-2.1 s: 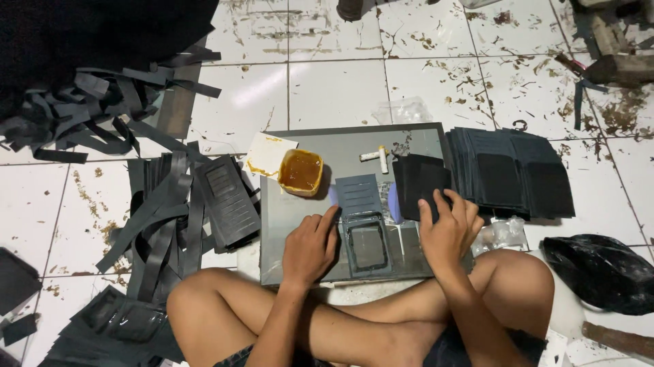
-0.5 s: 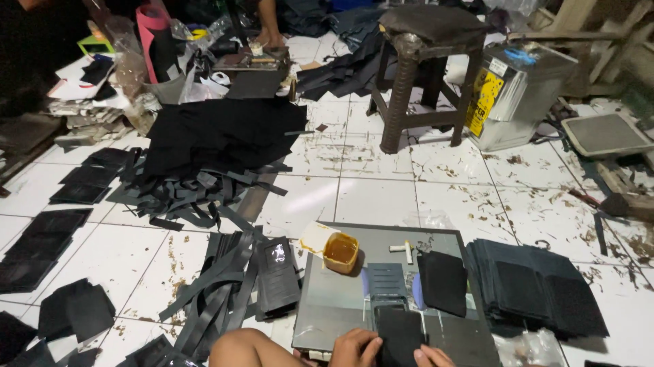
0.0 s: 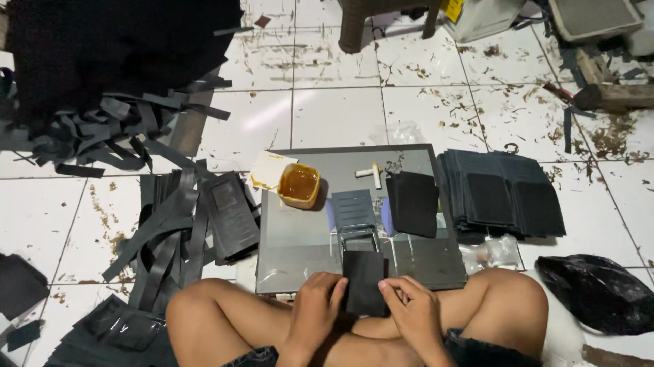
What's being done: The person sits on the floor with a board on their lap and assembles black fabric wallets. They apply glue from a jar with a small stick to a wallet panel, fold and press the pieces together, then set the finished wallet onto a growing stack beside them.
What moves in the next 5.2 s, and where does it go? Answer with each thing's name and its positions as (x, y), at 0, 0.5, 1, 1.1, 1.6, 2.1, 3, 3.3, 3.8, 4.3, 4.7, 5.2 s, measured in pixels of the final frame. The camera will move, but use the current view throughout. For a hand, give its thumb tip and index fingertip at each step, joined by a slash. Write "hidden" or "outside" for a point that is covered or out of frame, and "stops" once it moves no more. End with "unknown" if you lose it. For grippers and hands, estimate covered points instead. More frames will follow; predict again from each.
left hand: (344, 284)/(343, 283) (349, 281)/(341, 285) (348, 280)/(339, 285) (348, 280)/(339, 285) (349, 279)/(338, 286) (349, 277)/(343, 255) (341, 273)/(342, 252) (337, 276)/(346, 253) (331, 270)/(347, 254) (343, 273)/(344, 253) (343, 271)/(343, 246) (345, 272)/(342, 247)
right hand: (384, 288)/(383, 289) (386, 277)/(389, 278) (385, 274)/(389, 278) (385, 273)/(390, 279) (385, 272)/(391, 279) (384, 271)/(395, 278) (364, 271)/(357, 247) (379, 265)/(375, 245) (353, 304)/(344, 269) (357, 341)/(353, 300) (373, 308)/(373, 275) (369, 272)/(378, 241)

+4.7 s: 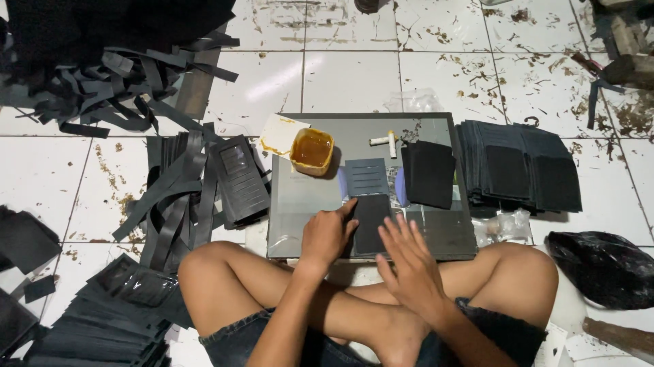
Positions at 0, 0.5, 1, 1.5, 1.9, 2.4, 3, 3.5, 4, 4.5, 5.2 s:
left hand: (351, 224)/(352, 201) (353, 225)/(351, 202) (339, 220)/(354, 201) (341, 222)/(352, 204) (350, 226)/(351, 202) (337, 219)/(351, 205) (337, 217)/(350, 203) (351, 217)/(353, 198) (366, 211)/(381, 197) stops
right hand: (380, 258)/(382, 226) (377, 226)/(387, 196) (366, 239)/(373, 204) (347, 284)/(358, 241) (346, 287)/(359, 243) (364, 290)/(361, 261) (356, 267)/(351, 237) (385, 261)/(377, 247) (393, 227)/(384, 208) (384, 251)/(381, 222) (371, 280)/(377, 243)

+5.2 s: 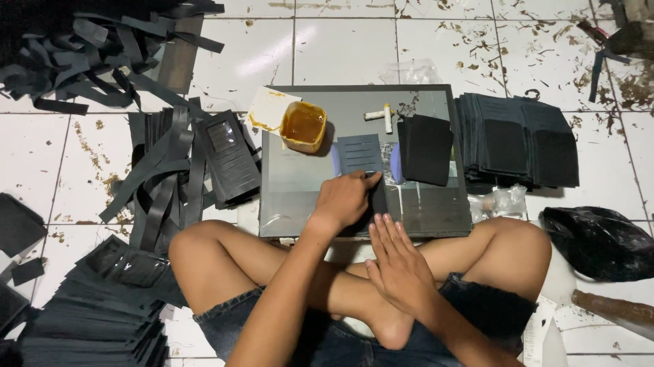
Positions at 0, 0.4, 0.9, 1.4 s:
left hand: (363, 191)/(376, 176) (361, 191)/(376, 174) (362, 189)/(377, 173) (325, 201)/(340, 183)
right hand: (367, 262)/(373, 224) (346, 261)/(362, 227) (343, 266)/(354, 233) (404, 242)/(402, 224)

